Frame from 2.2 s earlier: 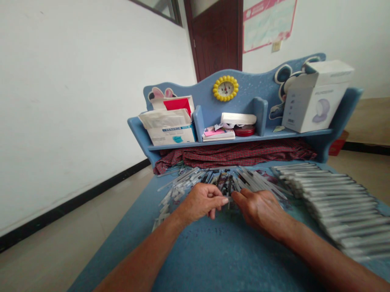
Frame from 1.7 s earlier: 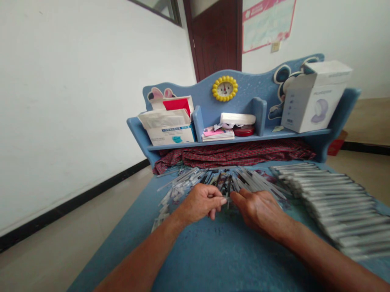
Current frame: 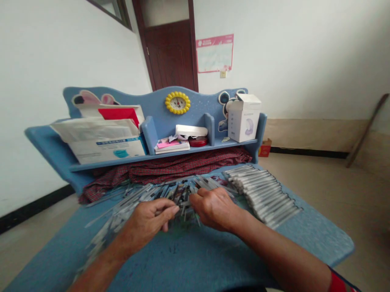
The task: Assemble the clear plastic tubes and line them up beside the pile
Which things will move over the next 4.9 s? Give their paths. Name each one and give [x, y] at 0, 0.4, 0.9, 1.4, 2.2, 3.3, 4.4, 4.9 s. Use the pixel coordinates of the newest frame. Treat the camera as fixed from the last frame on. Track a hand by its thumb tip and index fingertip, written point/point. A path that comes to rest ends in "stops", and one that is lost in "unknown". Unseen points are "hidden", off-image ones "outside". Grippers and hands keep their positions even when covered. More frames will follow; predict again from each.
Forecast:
clear plastic pen tube: [195, 209] [234, 189] [280, 186] [278, 196] hidden hidden hidden hidden
clear plastic pen tube: hidden hidden hidden hidden hidden [203, 199] [200, 181] [208, 175]
thin pen refill: hidden hidden hidden hidden [139, 200] [149, 207] [183, 219] [184, 218]
left hand: [178, 209]/[176, 217] [179, 211]/[177, 218] [185, 215]/[182, 221] [185, 217]/[183, 225] [144, 211]/[141, 220] [147, 218]/[145, 224] [179, 234]/[178, 241] [177, 229]/[180, 238]
right hand: [199, 205]/[197, 206] [231, 181]/[232, 187] [280, 183]/[282, 177] [277, 184]/[281, 177] [208, 220]/[209, 226] [206, 204]/[208, 209] [196, 193]/[200, 195] [204, 180]/[206, 184]

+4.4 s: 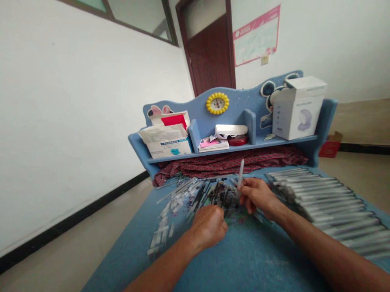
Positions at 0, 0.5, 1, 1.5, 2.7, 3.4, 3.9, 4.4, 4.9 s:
clear plastic pen tube: [240, 178] [248, 173] [248, 175] [249, 174] [230, 191] [239, 184] [239, 185] [238, 184] [236, 187]
thin pen refill: [224, 210] [225, 210] [225, 210] [225, 209] [226, 202] hidden hidden hidden hidden
left hand: [221, 223]/[220, 228] [220, 218]/[222, 226] [220, 218]/[221, 225] [219, 218]/[220, 226] [228, 207]/[230, 201] [224, 197]/[227, 192] [232, 211]/[232, 213] [226, 205]/[224, 205] [227, 204]/[223, 204]
right hand: [236, 188]/[240, 191] [244, 177]/[247, 182] [242, 180]/[245, 185] [245, 178]/[247, 182] [227, 195]/[228, 205] [240, 190]/[234, 186] [239, 191]/[236, 186] [241, 192]/[238, 191] [243, 193]/[241, 196]

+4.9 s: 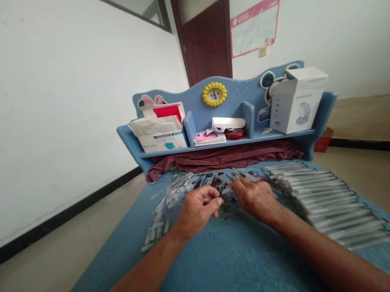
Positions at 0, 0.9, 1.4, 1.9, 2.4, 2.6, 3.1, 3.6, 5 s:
clear plastic pen tube: [233, 182] [232, 187] [230, 193] [231, 194] stops
left hand: [224, 200]/[220, 200] [221, 201]/[220, 204] [217, 201]/[219, 203] [219, 201]/[220, 202] [217, 202]/[218, 201] [218, 202]/[219, 201] [218, 200]/[220, 202] [218, 199]/[218, 200] [222, 199]/[216, 207]
right hand: [240, 188]/[237, 191] [239, 192]/[237, 193] [239, 194]/[237, 194] [239, 194]/[237, 195] [238, 198]/[236, 198] stops

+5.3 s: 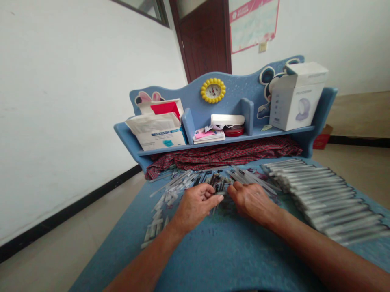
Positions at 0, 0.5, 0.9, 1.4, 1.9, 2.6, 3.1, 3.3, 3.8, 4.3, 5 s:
clear plastic pen tube: [227, 193] [227, 193] [227, 194] [227, 194] [227, 194] [226, 195] [226, 195] [226, 194] [227, 193] [233, 182] [336, 174]
left hand: [222, 197]/[216, 198] [220, 195]/[216, 206] [220, 195]/[216, 207] [221, 197]/[216, 206] [221, 196]/[216, 206] [219, 196]/[216, 207] [219, 196]/[215, 207] [219, 199]/[216, 202] [224, 205]/[217, 209] [227, 220]/[222, 226] [226, 207]/[222, 214]
right hand: [237, 195]/[233, 196] [237, 196]/[234, 198] [237, 196]/[234, 197] [238, 196]/[234, 197] [237, 197]/[233, 197] [237, 197]/[233, 198] [237, 197]/[233, 198] [237, 197]/[233, 198] [238, 194]/[234, 196] [243, 186]/[238, 186] [323, 178]/[318, 181]

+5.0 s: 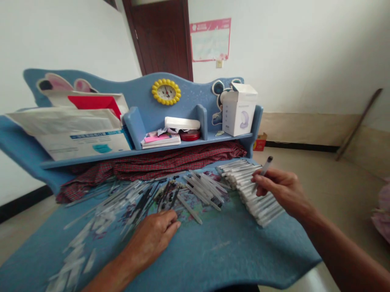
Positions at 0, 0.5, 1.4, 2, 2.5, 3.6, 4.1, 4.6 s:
clear plastic pen tube: [262, 174] [265, 185] [233, 211] [238, 217] [239, 225] [237, 211] [235, 215] [232, 216]
small black pen end plug: [270, 160] [278, 171] [247, 190] [252, 197] [252, 201] [262, 194] [256, 199] [252, 198]
clear plastic pen cap: hidden hidden hidden hidden [86, 259] [205, 236] [208, 235] [210, 237]
left hand: [178, 222]/[175, 232] [178, 223]/[175, 232] [179, 226]/[178, 228] [150, 219]/[148, 223] [84, 280]/[76, 289] [209, 244]/[208, 238] [211, 239]/[209, 239] [211, 239]/[208, 243]
right hand: [255, 178]/[253, 181] [265, 183]/[266, 176] [234, 203]/[232, 205] [241, 213]/[237, 213] [239, 222]/[238, 228] [247, 205]/[244, 203] [240, 210]/[238, 210] [236, 211]/[234, 209]

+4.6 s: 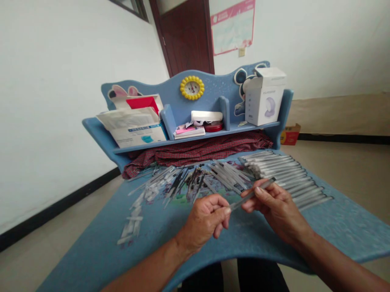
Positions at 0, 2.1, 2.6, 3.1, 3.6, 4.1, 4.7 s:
clear plastic pen tube: [252, 194] [256, 204] [309, 181] [301, 191] hidden hidden hidden
small black pen end plug: [273, 179] [283, 193] [331, 175] hidden hidden hidden hidden
left hand: [232, 210]/[229, 213] [238, 213]/[232, 231] [246, 225]/[235, 233] [243, 229]/[237, 234] [222, 219]/[218, 223] [144, 215]/[143, 220] [157, 190]/[156, 193]
right hand: [256, 189]/[254, 188] [263, 212]/[256, 210] [315, 191]/[309, 195] [311, 192]/[309, 199] [251, 233]/[254, 240] [213, 221]/[217, 225] [212, 196]/[216, 197]

